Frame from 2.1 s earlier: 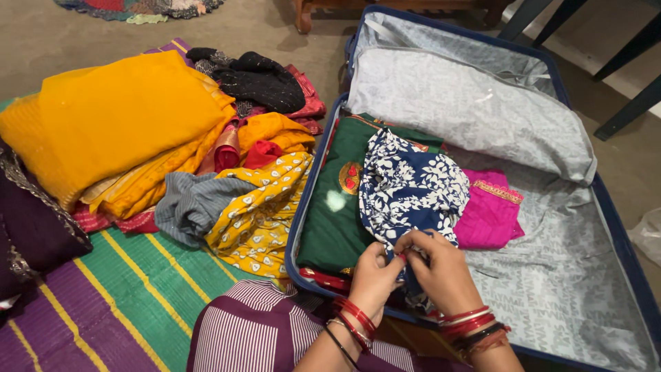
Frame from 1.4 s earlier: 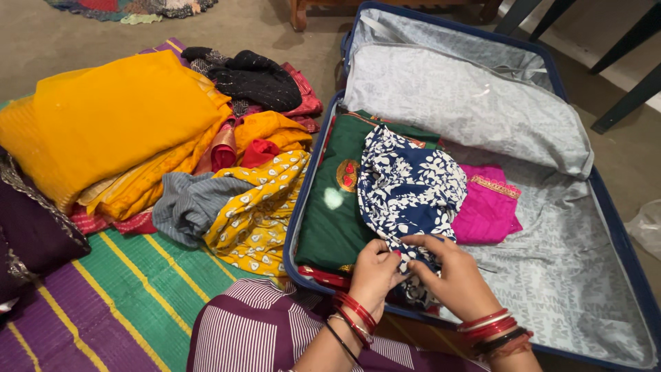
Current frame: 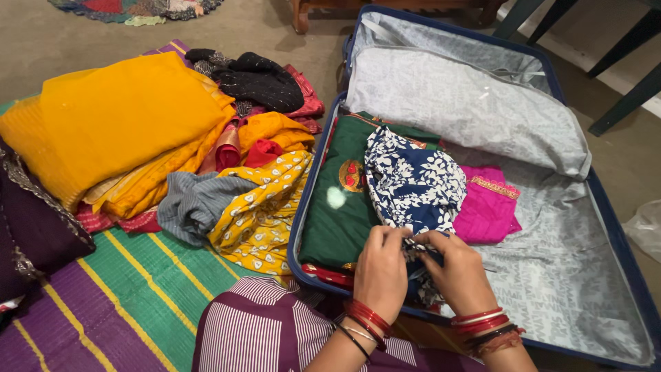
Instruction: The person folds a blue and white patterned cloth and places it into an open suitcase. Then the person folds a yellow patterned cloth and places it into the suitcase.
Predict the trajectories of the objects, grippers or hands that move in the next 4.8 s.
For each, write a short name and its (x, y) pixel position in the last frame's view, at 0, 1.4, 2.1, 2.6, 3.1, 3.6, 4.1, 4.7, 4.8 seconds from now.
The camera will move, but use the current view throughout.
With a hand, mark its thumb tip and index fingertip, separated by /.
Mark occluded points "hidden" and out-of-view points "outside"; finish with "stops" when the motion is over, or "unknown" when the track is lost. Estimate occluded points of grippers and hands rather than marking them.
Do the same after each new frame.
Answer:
blue and white floral cloth: (413, 191) (637, 208) (657, 233) (584, 226) (535, 134) (430, 204) (431, 213) (449, 204) (454, 207)
left hand: (398, 252)/(403, 235) (460, 246)/(464, 245) (477, 178)/(470, 165) (434, 152)/(431, 134) (378, 113)/(383, 91) (331, 219)/(332, 208) (334, 227)/(339, 216) (369, 216)/(375, 205) (374, 217)/(380, 207)
right hand: (423, 256)/(418, 237) outside outside outside outside (529, 267)/(535, 259) (531, 285)/(529, 269) (418, 243)/(430, 215) (385, 246)/(400, 207)

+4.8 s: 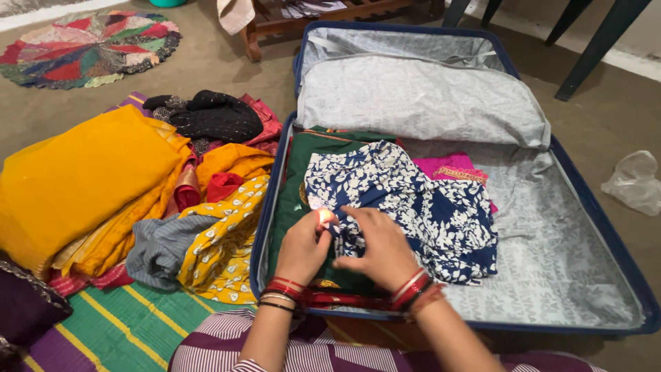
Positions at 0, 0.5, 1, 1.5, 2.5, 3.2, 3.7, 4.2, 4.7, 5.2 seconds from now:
blue and white floral cloth: (401, 205) (411, 208) (488, 193) (606, 190) (592, 177) (505, 226) (500, 201) (397, 217) (381, 212) (381, 213)
left hand: (326, 230)/(331, 219) (337, 226)/(340, 199) (405, 161)/(406, 148) (534, 106)/(548, 95) (491, 171)/(519, 141) (452, 253)/(468, 243) (429, 144)/(451, 135) (304, 177)/(308, 168) (371, 244)/(358, 210) (382, 256)/(362, 206)
right hand: (341, 257)/(349, 215) (348, 226)/(349, 211) (554, 150)/(554, 150) outside outside (600, 266)/(586, 260) (539, 263)/(531, 252) (315, 288)/(307, 286) (457, 228)/(453, 231) (452, 207)/(451, 215)

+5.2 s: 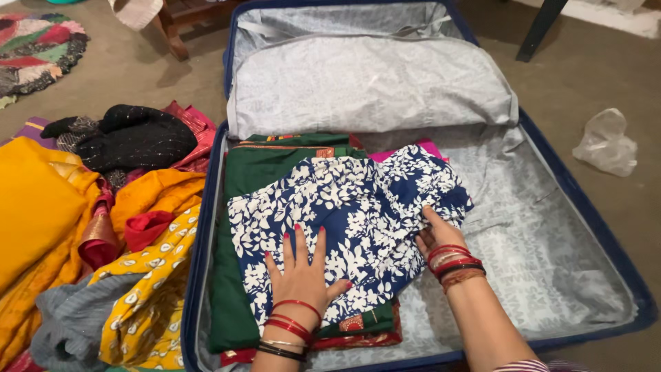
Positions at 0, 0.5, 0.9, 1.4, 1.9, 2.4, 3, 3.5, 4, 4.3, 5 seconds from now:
blue and white floral cloth: (346, 227) (343, 220) (345, 221) (344, 222) (345, 222) (350, 225) (349, 231) (352, 230) (355, 235) (353, 236) (351, 242)
left hand: (350, 286)/(321, 227) (375, 263)/(362, 243) (382, 279)/(364, 249) (380, 275)/(364, 249) (362, 263)/(356, 246) (343, 268)/(338, 255) (297, 290)/(298, 285) (290, 294)/(293, 290) (289, 301)/(291, 297) (293, 302)/(291, 294) (280, 295)/(276, 287)
right hand: (426, 208)/(427, 215) (433, 212)/(426, 209) (412, 208)/(408, 213) (400, 219)/(395, 229) (391, 233)/(398, 241) (392, 239)/(384, 232) (392, 234)/(388, 240) (402, 231)/(399, 240) (367, 257)/(367, 271) (338, 291)/(354, 296) (347, 274)/(338, 283)

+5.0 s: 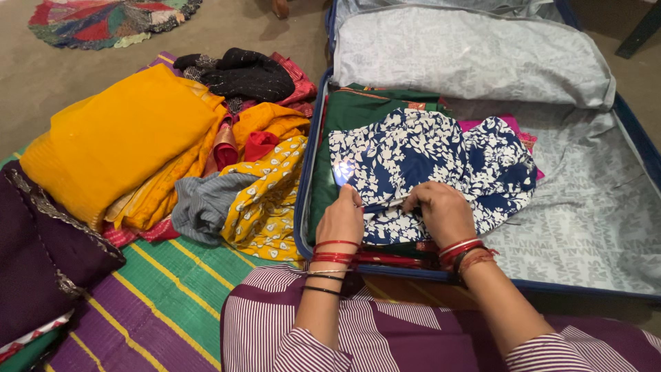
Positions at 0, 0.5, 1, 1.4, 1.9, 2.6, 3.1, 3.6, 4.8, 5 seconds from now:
left hand: (360, 206)/(357, 201) (353, 220)/(356, 208) (355, 232)/(355, 227) (365, 247)/(357, 242) (387, 212)/(393, 197) (430, 224)/(435, 194) (448, 216)/(448, 209) (430, 189)/(424, 191) (445, 199)/(460, 181) (446, 199)/(460, 182)
right hand: (417, 199)/(408, 204) (422, 198)/(421, 186) (433, 217)/(427, 212) (432, 237)/(430, 230) (433, 231)/(431, 228) (464, 202)/(458, 214) (467, 198)/(475, 191) (474, 202)/(471, 181) (473, 206)/(470, 186) (487, 210)/(480, 192)

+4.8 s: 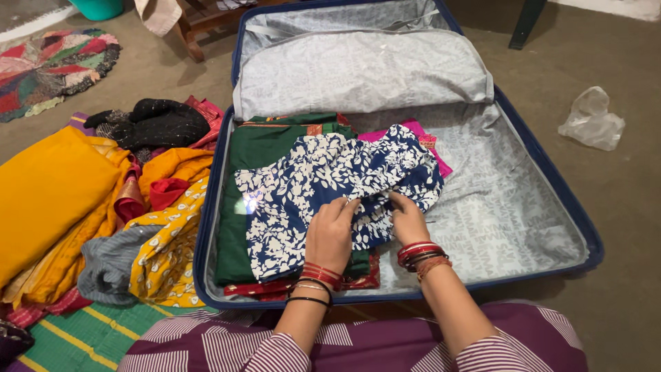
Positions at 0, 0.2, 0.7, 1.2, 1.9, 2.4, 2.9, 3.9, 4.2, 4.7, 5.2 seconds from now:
left hand: (344, 218)/(354, 199) (345, 218)/(354, 199) (360, 232)/(368, 228) (359, 232)/(366, 225) (353, 239)/(357, 226) (351, 240)/(356, 231) (351, 231)/(337, 191) (297, 241)/(267, 210) (300, 243)/(268, 212) (288, 235)/(244, 199) (274, 218)/(250, 226)
right hand: (395, 214)/(391, 194) (409, 214)/(402, 198) (391, 192)/(383, 210) (384, 181)/(386, 187) (420, 173)/(430, 156) (429, 186)/(450, 178) (360, 198)/(373, 167) (312, 233)/(313, 199) (302, 231)/(305, 197) (303, 233)/(306, 202) (291, 239)/(288, 213)

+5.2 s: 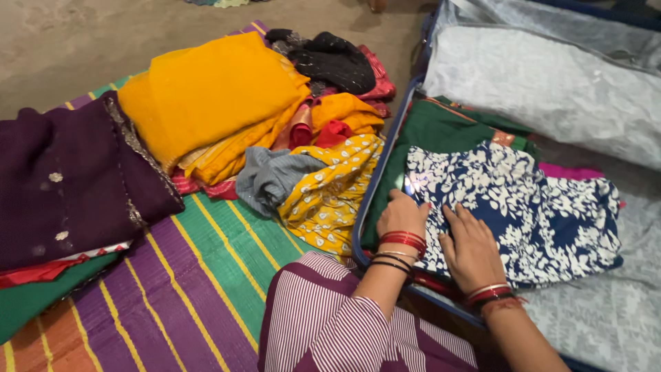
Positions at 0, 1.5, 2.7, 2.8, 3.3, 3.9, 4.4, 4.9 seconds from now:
blue and white floral cloth: (511, 212) (522, 220) (544, 222) (552, 222) outside (632, 273) (616, 251) (579, 222)
left hand: (428, 205)/(398, 200) (444, 197)/(421, 197) (464, 199)/(469, 200) (484, 199)/(490, 202) outside (640, 323)/(594, 347) (592, 218)/(583, 249) (585, 206)/(584, 181)
right hand: (442, 234)/(449, 208) (452, 251)/(451, 230) (535, 252)/(549, 258) (565, 265)/(572, 269) outside outside outside (594, 206)/(623, 186)

